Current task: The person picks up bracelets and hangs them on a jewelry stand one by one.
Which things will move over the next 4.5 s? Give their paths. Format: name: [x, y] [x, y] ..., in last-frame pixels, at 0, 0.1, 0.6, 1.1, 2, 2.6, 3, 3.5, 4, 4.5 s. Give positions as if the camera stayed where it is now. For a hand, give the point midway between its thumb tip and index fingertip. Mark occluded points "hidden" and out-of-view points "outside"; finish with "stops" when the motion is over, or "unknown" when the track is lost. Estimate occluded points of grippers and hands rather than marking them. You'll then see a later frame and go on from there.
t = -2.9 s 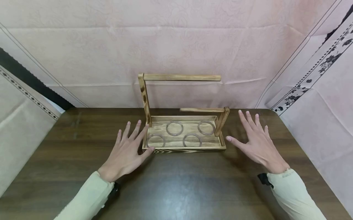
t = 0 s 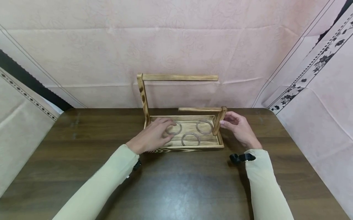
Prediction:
left hand: [175, 130] [176, 130] [183, 128] [189, 127] [200, 126] [206, 128] [210, 128] [210, 129] [207, 132] [211, 130]

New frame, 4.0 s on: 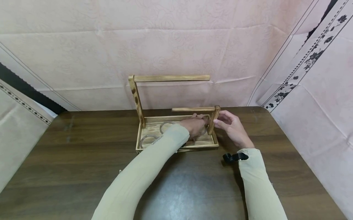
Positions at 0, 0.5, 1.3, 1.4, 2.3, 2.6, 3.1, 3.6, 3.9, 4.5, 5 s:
translucent pale pink bangle: [200, 127] [200, 128] [199, 129] [199, 129] [198, 131] [197, 132] [196, 132] [194, 133] [191, 133] [188, 133] [183, 132]
left hand: [202, 132] [205, 130] [203, 134] [203, 134] [202, 134] [202, 135] [199, 136] [197, 137] [194, 136] [191, 135] [187, 133]

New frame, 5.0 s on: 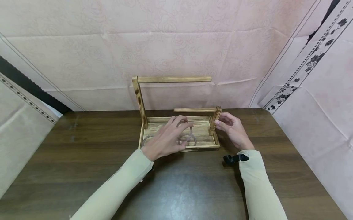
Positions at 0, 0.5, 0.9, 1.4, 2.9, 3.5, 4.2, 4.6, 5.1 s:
translucent pale pink bangle: [185, 133] [180, 131] [175, 129] [172, 126] [178, 117] [183, 117] [187, 116] [191, 116] [194, 116]
left hand: [189, 133] [183, 131] [178, 131] [174, 127] [181, 119] [185, 119] [190, 118] [194, 118] [198, 117]

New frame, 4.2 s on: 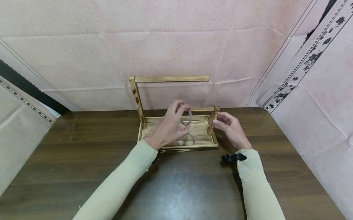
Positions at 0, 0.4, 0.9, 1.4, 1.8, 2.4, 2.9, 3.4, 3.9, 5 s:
translucent pale pink bangle: [185, 116] [189, 116] [192, 116] [195, 116] [198, 115] [203, 115] [206, 115] stops
left hand: [189, 118] [192, 118] [197, 117] [199, 117] [201, 117] [207, 117] [209, 117] [210, 117] [210, 117] [201, 123]

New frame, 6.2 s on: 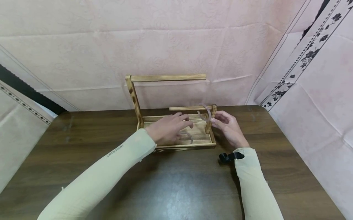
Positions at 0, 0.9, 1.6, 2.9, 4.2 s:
left hand: [186, 133] [188, 141] [188, 142] [185, 141] [189, 137]

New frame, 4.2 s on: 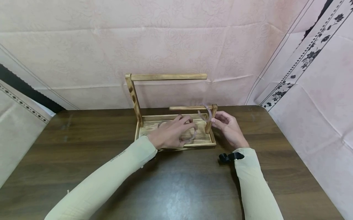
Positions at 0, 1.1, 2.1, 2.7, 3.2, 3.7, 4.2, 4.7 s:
translucent pale pink bangle: [188, 134] [184, 132] [175, 128] [171, 124] [170, 121] [172, 117] [176, 116] [180, 115]
left hand: [189, 136] [187, 132] [177, 129] [172, 126] [171, 123] [173, 119] [176, 118] [180, 117]

